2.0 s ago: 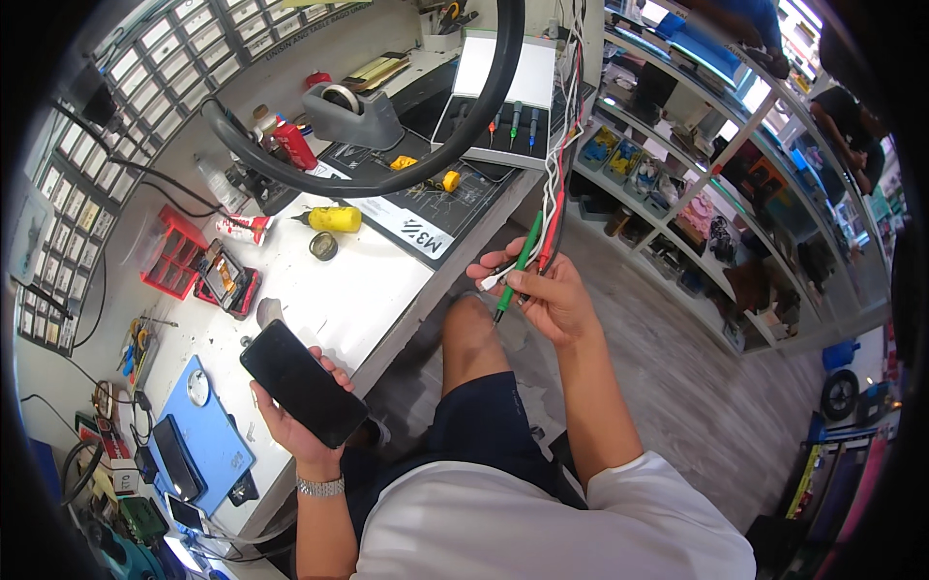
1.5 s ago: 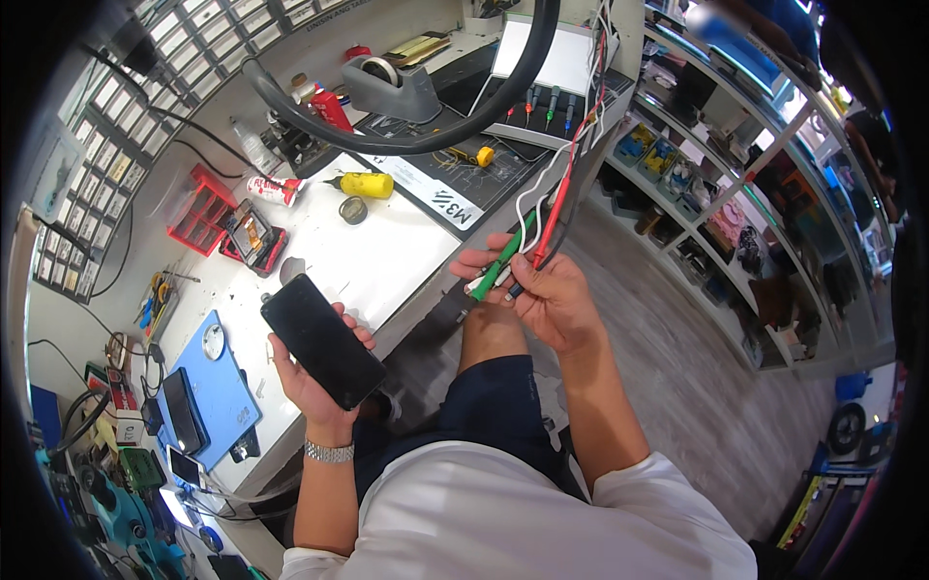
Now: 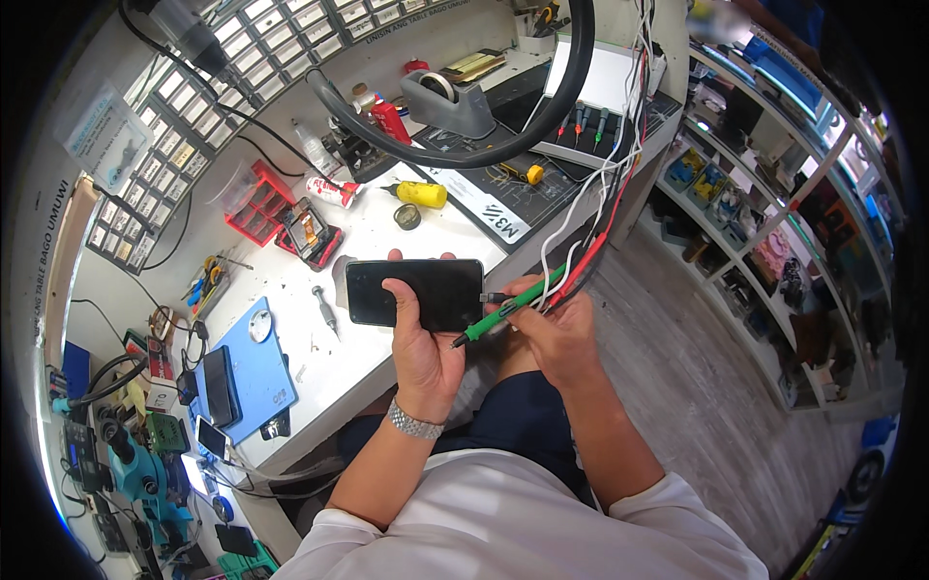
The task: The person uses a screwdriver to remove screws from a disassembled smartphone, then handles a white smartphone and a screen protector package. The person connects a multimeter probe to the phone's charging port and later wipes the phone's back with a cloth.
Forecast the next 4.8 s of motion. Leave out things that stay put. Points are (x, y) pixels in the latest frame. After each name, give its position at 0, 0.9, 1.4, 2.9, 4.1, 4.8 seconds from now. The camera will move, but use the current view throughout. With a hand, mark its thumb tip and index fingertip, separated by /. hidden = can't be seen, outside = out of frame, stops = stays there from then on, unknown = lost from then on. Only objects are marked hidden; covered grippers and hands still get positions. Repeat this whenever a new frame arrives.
white smartphone with black screen: (414, 294) (408, 297) (411, 303) (424, 315) stops
left hand: (382, 283)/(396, 251) (384, 285)/(392, 253) (404, 286)/(400, 255) (464, 330)/(419, 277) (475, 331)/(429, 278) (475, 331)/(429, 278)
right hand: (509, 308)/(508, 289) (505, 307)/(506, 290) (506, 311)/(506, 297) (522, 306)/(520, 286) (530, 307)/(530, 283) (530, 307)/(530, 283)

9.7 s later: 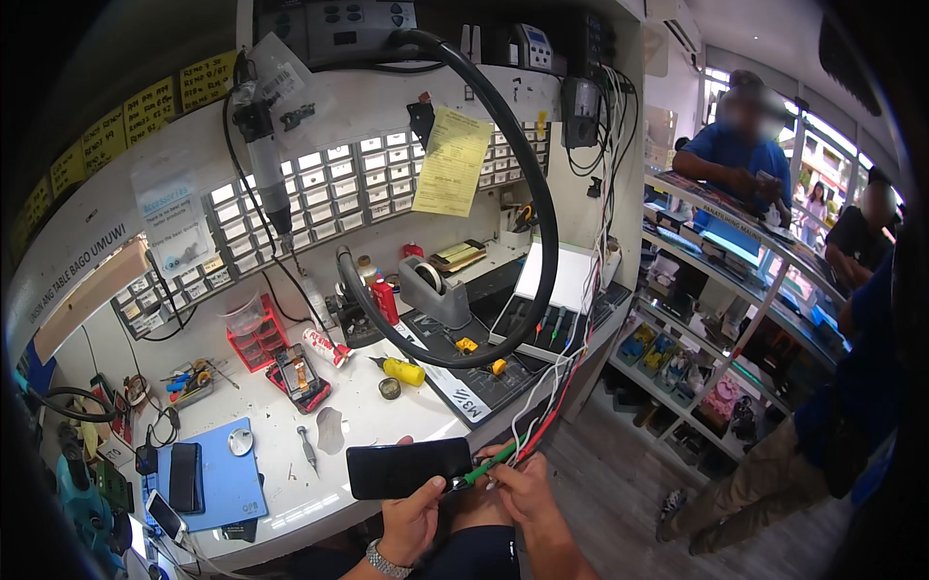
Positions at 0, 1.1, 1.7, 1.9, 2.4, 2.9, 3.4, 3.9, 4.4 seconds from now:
bundle of test probes and charging cables: (523, 445) (518, 445) (495, 445) (501, 443) (501, 444) (508, 446) (529, 441) stops
left hand: (440, 483)/(409, 440) (438, 484)/(408, 442) (414, 471)/(406, 446) (415, 469)/(409, 447) (421, 472)/(412, 444) (431, 472)/(414, 443) (455, 476)/(431, 435) (442, 477)/(418, 435) (445, 481)/(418, 439)
right hand: (489, 466)/(487, 451) (488, 467)/(487, 452) (460, 460)/(457, 452) (464, 461)/(461, 452) (465, 460)/(461, 450) (475, 465)/(477, 449) (505, 457)/(507, 443) (494, 461)/(496, 445) (491, 464)/(496, 449)

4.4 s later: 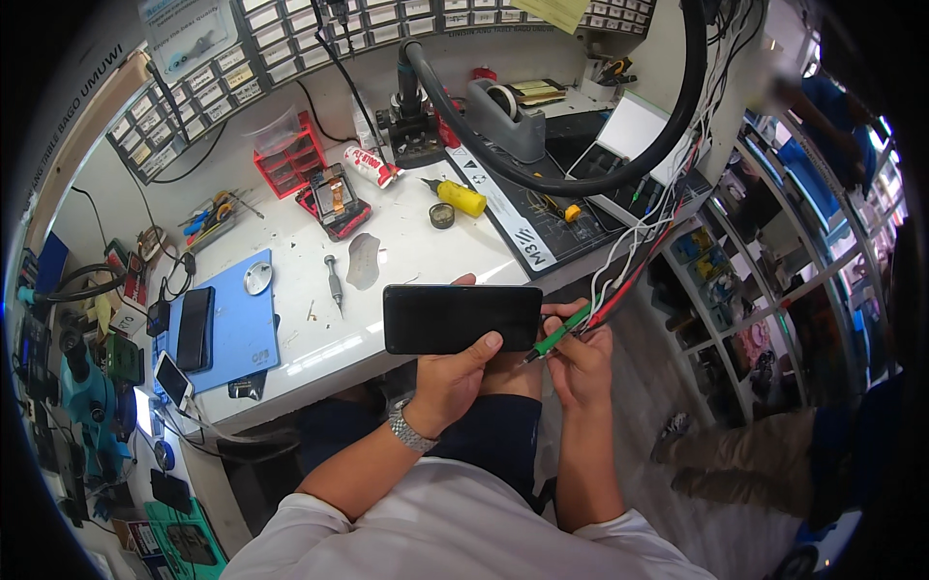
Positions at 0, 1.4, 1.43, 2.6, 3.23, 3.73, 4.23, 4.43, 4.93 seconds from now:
white smartphone with black screen: (463, 319) (426, 305) (433, 299) (488, 304) (463, 303) (487, 303) (483, 301) (480, 303) (464, 317)
bundle of test probes and charging cables: (592, 310) (543, 301) (554, 300) (607, 315) (583, 298) (612, 310) (614, 307) (612, 308) (598, 306)
left hand: (497, 339)/(471, 280) (449, 325)/(449, 300) (444, 322)/(448, 301) (478, 326)/(478, 298) (480, 333)/(452, 285) (497, 334)/(451, 261) (487, 333)/(447, 266) (481, 331)/(450, 271) (464, 341)/(451, 291)
right hand: (550, 327)/(559, 310) (502, 317)/(504, 306) (505, 314)/(505, 304) (561, 321)/(574, 304) (547, 306)/(549, 294) (571, 316)/(582, 306) (564, 314)/(573, 306) (564, 319)/(574, 307) (547, 317)/(553, 305)

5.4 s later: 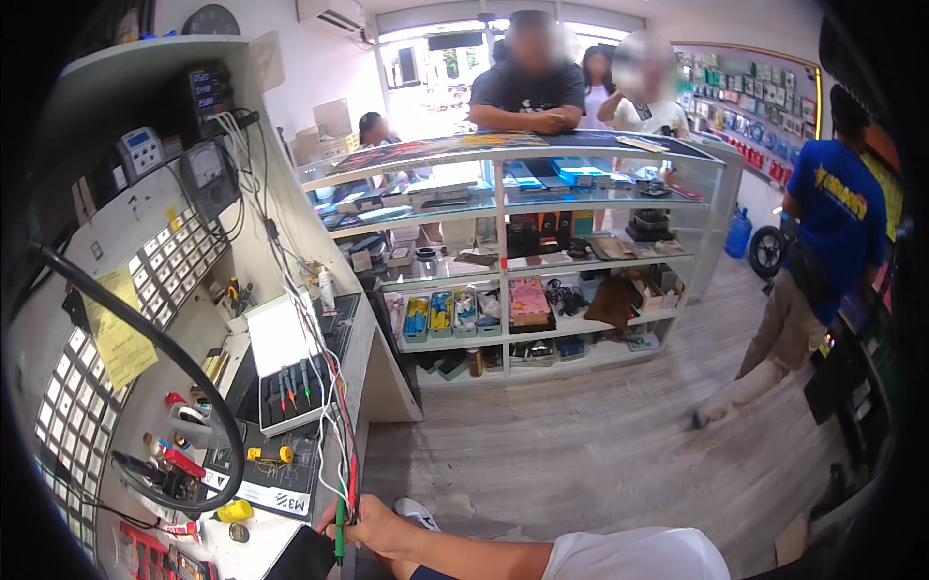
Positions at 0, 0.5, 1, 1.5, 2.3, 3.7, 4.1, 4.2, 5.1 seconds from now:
white smartphone with black screen: (303, 558) (300, 557) (295, 565) (298, 570) (296, 566) (273, 577) outside outside (278, 559)
left hand: outside outside outside/(277, 564) outside/(286, 561) (293, 579)/(282, 562) outside/(219, 535) outside/(203, 538) outside/(204, 538) (279, 563)/(256, 556)

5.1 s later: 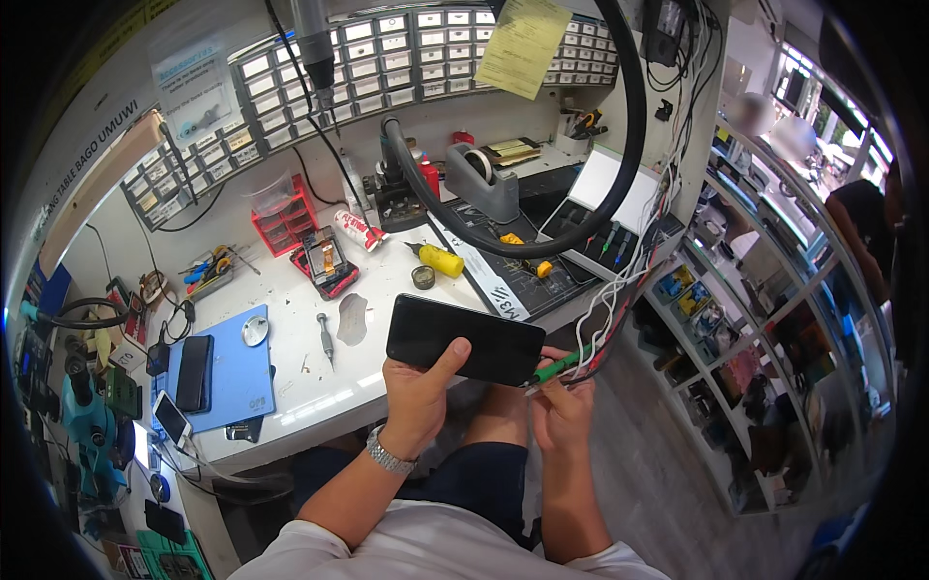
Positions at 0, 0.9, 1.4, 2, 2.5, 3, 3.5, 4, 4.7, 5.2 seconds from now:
white smartphone with black screen: (464, 341) (481, 356) (473, 352) (479, 354) (483, 346) (318, 329) (193, 407) (195, 434) (198, 438) (213, 448)
bundle of test probes and charging cables: (585, 355) (604, 355) (604, 350) (605, 341) (605, 325) (647, 343) hidden hidden hidden hidden
thin black sheet: hidden hidden hidden hidden hidden hidden hidden (256, 424) (252, 423) (267, 383)
left hand: (463, 344)/(445, 318) (473, 356)/(456, 329) (468, 358)/(440, 321) (493, 359)/(479, 334) (490, 354)/(472, 321) (311, 331)/(298, 310) (157, 391)/(189, 360) (156, 428)/(177, 390) (163, 441)/(186, 405) (182, 440)/(218, 418)
right hand: (542, 372)/(548, 344) (550, 362)/(551, 355) (549, 367)/(559, 356) (575, 354)/(572, 345) (594, 351)/(587, 333) (636, 359)/(631, 360) (487, 377)/(505, 351) (287, 452)/(264, 441) (275, 423)/(265, 417) (275, 368)/(282, 360)

